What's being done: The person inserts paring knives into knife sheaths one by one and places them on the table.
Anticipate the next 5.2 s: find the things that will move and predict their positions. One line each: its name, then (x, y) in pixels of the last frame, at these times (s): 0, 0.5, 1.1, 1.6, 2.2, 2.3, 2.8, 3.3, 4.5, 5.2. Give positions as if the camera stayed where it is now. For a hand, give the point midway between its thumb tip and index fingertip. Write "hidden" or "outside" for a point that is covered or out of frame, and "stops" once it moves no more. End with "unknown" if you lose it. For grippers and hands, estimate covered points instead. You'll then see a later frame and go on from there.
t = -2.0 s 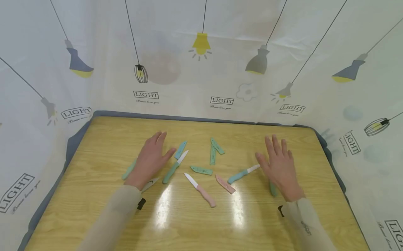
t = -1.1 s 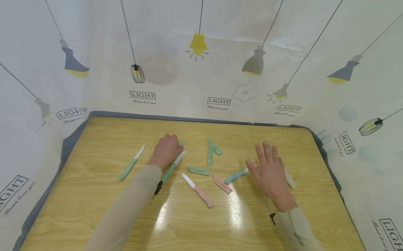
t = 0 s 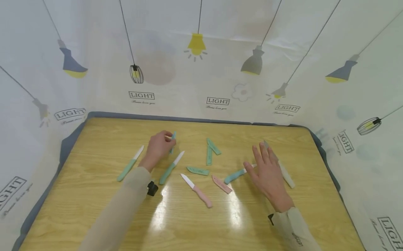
blue knife sheath: (173, 143) (171, 145) (168, 154) (167, 158) (168, 159) (168, 159) (169, 160) (172, 160) (175, 160) (178, 161)
blue-handled paring knife: (240, 173) (240, 173) (240, 173) (239, 171) (234, 170) (235, 170) (236, 172) (236, 172) (205, 179) (204, 179)
left hand: (176, 138) (175, 139) (173, 147) (172, 150) (172, 151) (172, 152) (173, 152) (175, 151) (178, 152) (181, 154)
right hand: (248, 154) (248, 155) (243, 169) (235, 174) (234, 172) (235, 172) (236, 173) (235, 172) (208, 179) (206, 178)

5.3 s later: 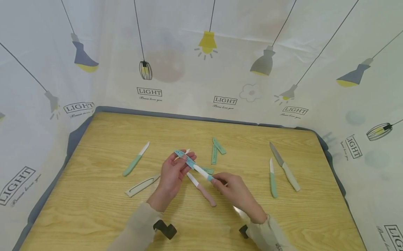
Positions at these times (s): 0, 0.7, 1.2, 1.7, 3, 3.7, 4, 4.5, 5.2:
blue knife sheath: (185, 159) (189, 159) (192, 161) (193, 162) (197, 164) (231, 155) (239, 155) (248, 159) (248, 159)
blue-handled paring knife: (210, 178) (208, 175) (207, 174) (206, 174) (208, 176) (237, 170) (243, 169) (251, 172) (252, 172)
left hand: (187, 152) (191, 153) (193, 154) (195, 155) (199, 155) (178, 151) (174, 151) (167, 152) (160, 149)
right hand: (211, 177) (208, 175) (208, 174) (206, 173) (209, 175) (235, 169) (241, 169) (249, 175) (251, 174)

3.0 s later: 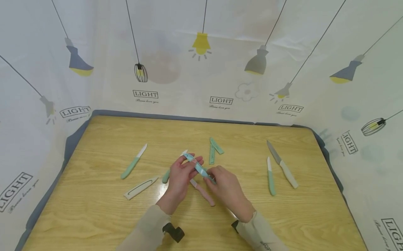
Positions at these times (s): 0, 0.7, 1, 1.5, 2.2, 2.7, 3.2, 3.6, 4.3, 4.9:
blue knife sheath: (195, 164) (228, 154) (236, 155) (245, 158) stops
blue-handled paring knife: (206, 176) (234, 169) (240, 168) (249, 171) stops
left hand: (196, 156) (175, 152) (172, 152) (164, 153) (157, 151) (158, 149) (173, 152) (193, 157) (206, 166) (204, 169)
right hand: (206, 175) (232, 169) (239, 168) (247, 174) (249, 173) (255, 163) (260, 161) (265, 163) (263, 166) (261, 165)

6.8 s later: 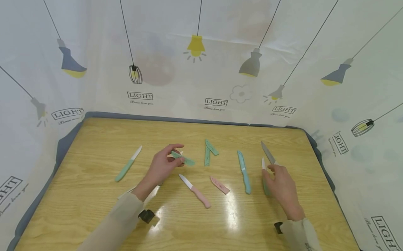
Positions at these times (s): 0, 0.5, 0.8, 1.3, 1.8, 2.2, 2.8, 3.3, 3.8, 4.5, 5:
green-handled paring knife: (265, 176) (265, 174) (265, 175) (265, 175) (265, 176) (263, 174) (259, 171) (257, 170) (248, 169) (229, 172) (215, 174)
left hand: (186, 152) (182, 155) (182, 157) (183, 158) (182, 155) (183, 154) (182, 151) (180, 149) (179, 149) stops
right hand: (263, 166) (261, 172) (261, 176) (262, 178) (263, 179) (261, 173) (257, 171) (256, 170) (245, 169) (228, 170) (214, 173)

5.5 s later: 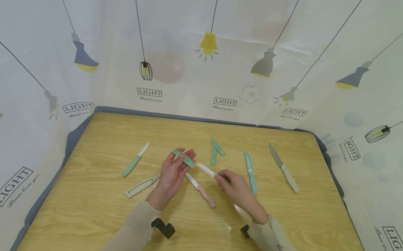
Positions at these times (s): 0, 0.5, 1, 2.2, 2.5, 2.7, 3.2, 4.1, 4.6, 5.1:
green knife sheath: (184, 158) (185, 158) (187, 159) (189, 161) (193, 162) (194, 162) (197, 164) (199, 166) (238, 158) (258, 161)
green-handled paring knife: (215, 176) (213, 177) (212, 177) (211, 177) (210, 176) (210, 176) (210, 175) (212, 176) (247, 173) (263, 173)
left hand: (185, 150) (186, 150) (188, 151) (191, 153) (195, 156) (196, 156) (200, 158) (201, 158) (183, 155) (162, 151)
right hand: (216, 175) (213, 176) (212, 175) (210, 175) (210, 175) (210, 175) (209, 173) (215, 176) (245, 174) (262, 175)

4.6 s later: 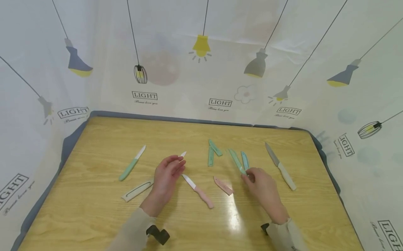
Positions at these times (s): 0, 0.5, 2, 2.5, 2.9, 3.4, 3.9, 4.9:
green knife sheath: (235, 158) (255, 160) stops
green-handled paring knife: (244, 172) (260, 173) stops
cream knife sheath: (139, 190) (139, 190) (139, 190) (132, 186) (136, 184) (133, 171) (147, 160) (162, 155)
left hand: (180, 157) (159, 153) (149, 176) (148, 183) (147, 182) (150, 171) (159, 157) (165, 151)
right hand: (242, 174) (258, 174) (265, 166) (267, 165) (269, 165) (271, 165) (272, 165) (279, 158)

